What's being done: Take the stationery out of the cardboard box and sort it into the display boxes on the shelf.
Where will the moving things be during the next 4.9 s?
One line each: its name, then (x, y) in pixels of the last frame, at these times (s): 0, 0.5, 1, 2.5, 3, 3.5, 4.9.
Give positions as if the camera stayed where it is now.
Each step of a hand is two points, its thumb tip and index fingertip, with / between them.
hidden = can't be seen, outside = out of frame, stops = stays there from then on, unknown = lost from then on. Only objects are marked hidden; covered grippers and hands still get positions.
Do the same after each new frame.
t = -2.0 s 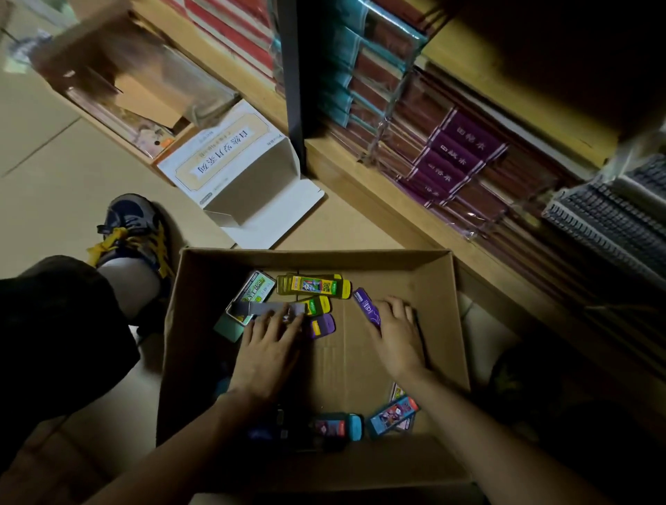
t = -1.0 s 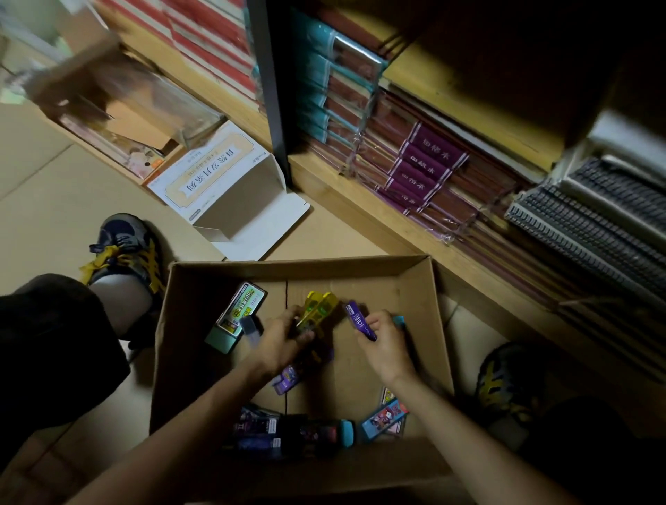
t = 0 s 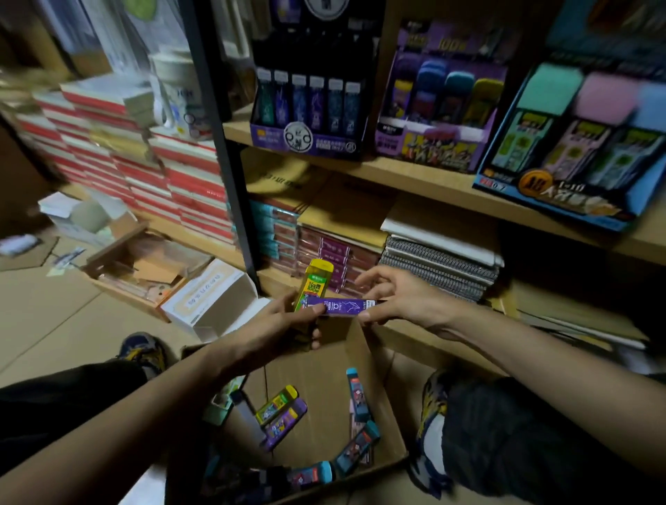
slim purple lead tube with black cap: (341, 307) (356, 203) (366, 93) (258, 99) (264, 99) stops
yellow lead case: (311, 291) (330, 209) (275, 123) (202, 125) (326, 149) (506, 52) (485, 53)
yellow lead case: (301, 286) (321, 209) (263, 119) (182, 120) (310, 143) (383, 150) (403, 139)
left hand: (328, 311)/(328, 298) (342, 230)/(343, 216) (277, 120)/(293, 129) (197, 118)/(209, 114) (324, 146)/(335, 143) (389, 141)/(398, 149) (407, 137)/(412, 149)
right hand: (358, 319)/(351, 286) (384, 157)/(372, 166) (386, 38)/(377, 35) (246, 54)/(246, 25) (336, 125)/(338, 113) (526, 30)/(540, 1) (419, 96)/(415, 93)

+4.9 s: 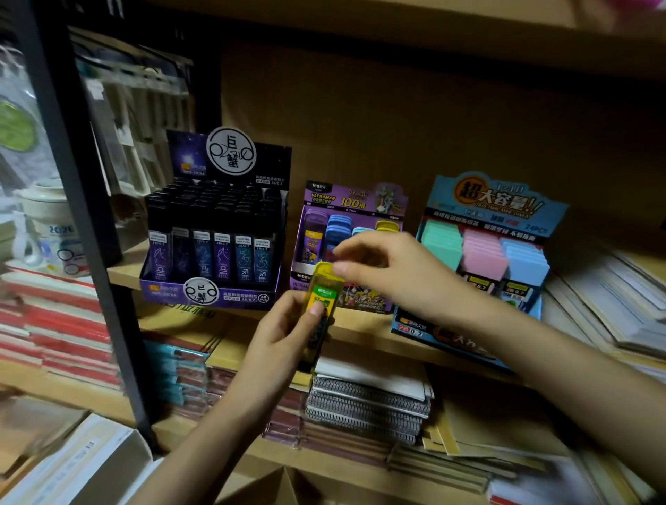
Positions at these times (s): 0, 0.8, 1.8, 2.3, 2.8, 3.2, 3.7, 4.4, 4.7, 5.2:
yellow lead case: (318, 310) (387, 243) stops
purple lead case with yellow label: hidden hidden outside outside outside outside outside outside outside (207, 490)
blue lead case with red label: hidden hidden outside outside outside outside outside outside outside (310, 504)
wide pink lead case: hidden hidden outside outside outside outside outside outside outside (243, 478)
left hand: (322, 306)/(329, 314) (320, 304)/(323, 265) outside outside outside outside outside outside outside (236, 484)/(250, 467)
right hand: (331, 266)/(327, 259) (390, 218)/(391, 211) outside/(283, 492) outside outside outside outside outside outside (289, 471)/(283, 467)

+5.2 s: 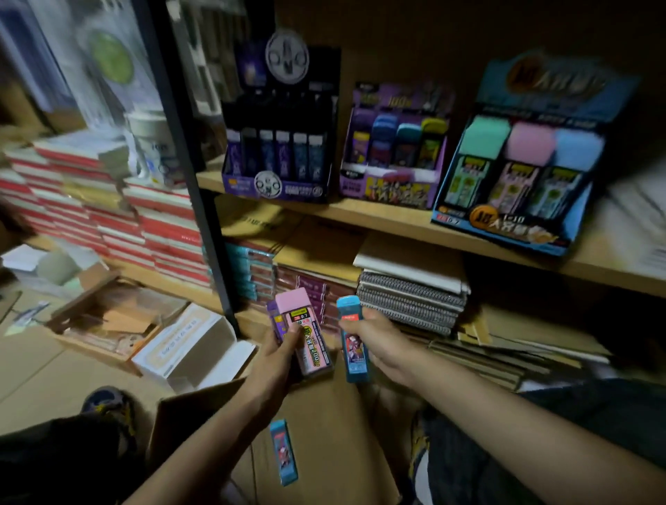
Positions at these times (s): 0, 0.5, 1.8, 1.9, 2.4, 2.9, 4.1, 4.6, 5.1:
yellow lead case: hidden hidden hidden hidden hidden (329, 204) hidden (349, 221) (315, 197)
purple lead case with yellow label: (279, 325) (243, 224) (269, 192) (268, 193) (282, 200) (310, 216) (370, 241) (362, 228) (350, 191)
blue lead case with red label: (354, 338) (380, 191) (404, 147) stops
wide pink lead case: (304, 332) (271, 235) (298, 206) (298, 207) (310, 220) (398, 195) (512, 182) (508, 171) (508, 171)
left hand: (300, 325)/(309, 317) (262, 225)/(271, 214) (286, 195)/(297, 184) (285, 196)/(296, 185) (299, 205)/(309, 193) (313, 205)/(328, 211) (374, 229)/(383, 240) (366, 225)/(368, 231) (320, 187)/(331, 197)
right hand: (338, 323)/(333, 319) (386, 169)/(377, 166) (409, 132)/(413, 107) (406, 125)/(409, 106) (309, 187)/(311, 189) (402, 169)/(404, 164) (519, 164)/(536, 185) (361, 198)/(364, 211) (364, 159)/(365, 171)

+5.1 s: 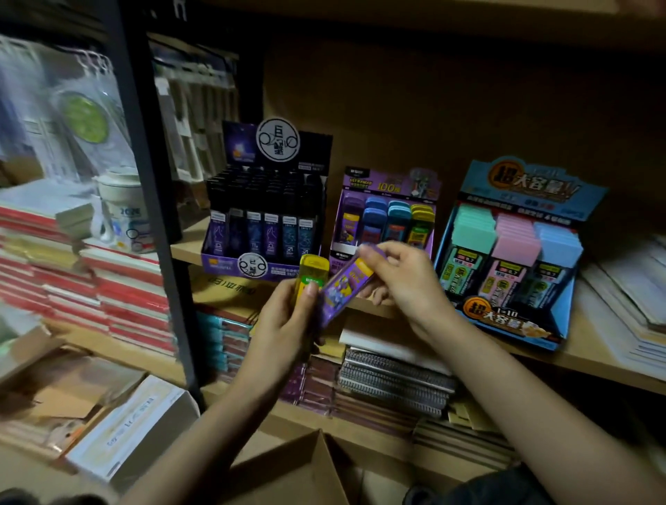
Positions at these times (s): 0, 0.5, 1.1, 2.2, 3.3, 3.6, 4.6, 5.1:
yellow lead case: (309, 292) (287, 283) (270, 288) (434, 204) (424, 220) (416, 234) hidden hidden
purple lead case with yellow label: (347, 285) (362, 204) (349, 223) stops
left hand: (317, 286)/(326, 292) (290, 272)/(304, 273) (272, 278)/(288, 280) (380, 274)/(378, 242) (376, 282)/(376, 250) (378, 276)/(375, 247) outside outside
right hand: (360, 249)/(361, 262) (366, 180)/(368, 181) (337, 215)/(354, 192) (439, 180)/(435, 175) (427, 196)/(425, 190) (415, 216)/(420, 204) outside outside

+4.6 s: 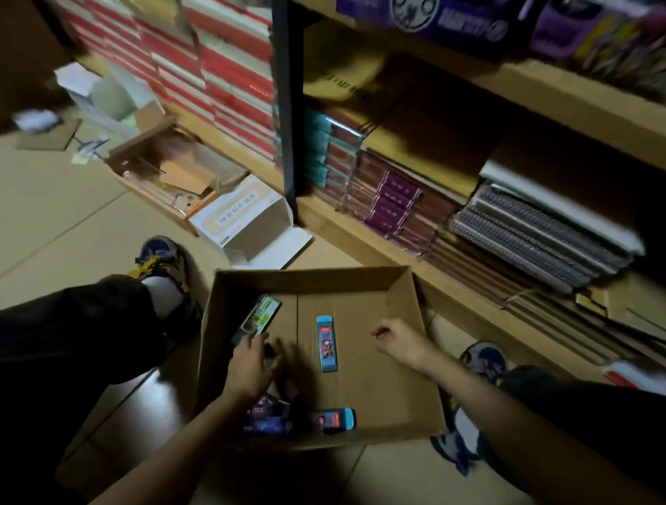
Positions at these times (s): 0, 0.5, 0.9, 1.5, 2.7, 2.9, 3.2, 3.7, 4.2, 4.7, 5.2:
blue lead case with red label: (327, 343) (326, 341) (324, 340) (311, 370) (418, 295) (471, 266) (616, 148) outside outside outside outside
wide mint green lead case: (256, 321) (274, 322) (292, 334) (276, 340) (371, 297) (388, 264) (394, 129) (438, 39) (441, 23) (439, 32) (443, 38)
slim gray-backed lead tube with black cap: hidden hidden (321, 377) hidden (393, 295) (421, 272) (449, 149) (482, 65) (485, 49) (480, 61) (481, 73)
left hand: (281, 355)/(267, 332) (284, 357)/(271, 326) (300, 349)/(276, 337) (272, 351)/(272, 344) (400, 278)/(391, 266) (417, 246)/(402, 231) (440, 104)/(419, 86) (491, 10)/outside outside outside (498, 6)/(479, 3)
right hand: (373, 344)/(370, 337) (319, 344)/(335, 334) (317, 342)/(333, 335) (312, 373)/(330, 358) (399, 290)/(399, 282) (454, 254)/(442, 248) (628, 120)/(592, 118) outside outside outside outside

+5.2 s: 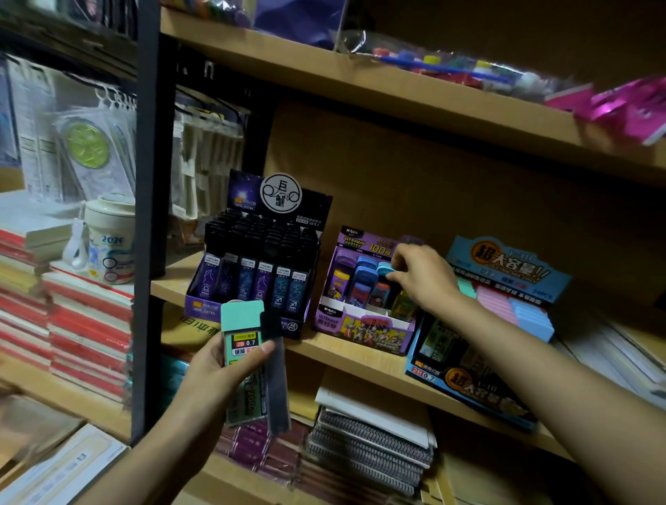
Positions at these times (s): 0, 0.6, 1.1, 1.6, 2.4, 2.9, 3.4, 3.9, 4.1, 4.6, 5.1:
wide mint green lead case: (245, 362) (249, 365) (276, 370) (260, 375) (151, 336) (150, 331) (261, 363) (547, 354) (507, 324) (456, 331) (457, 330)
slim gray-backed lead tube with black cap: (275, 372) (280, 373) (293, 359) (294, 372) (228, 268) (220, 276) stops
left hand: (269, 351)/(267, 334) (275, 355)/(271, 338) (291, 344)/(303, 342) (294, 365)/(286, 339) (160, 302)/(172, 297) (160, 297)/(170, 291) (274, 350)/(284, 327) (450, 384)/(444, 350) (435, 379)/(422, 338) (425, 379)/(424, 346) (422, 382)/(417, 348)
right hand: (386, 273)/(394, 267) (377, 257)/(378, 254) (302, 315)/(300, 302) (297, 330)/(293, 322) (233, 235)/(234, 218) (226, 241)/(225, 223) (275, 321)/(270, 313) (569, 324)/(568, 317) (537, 300)/(537, 293) (471, 301)/(468, 286) (470, 300)/(465, 285)

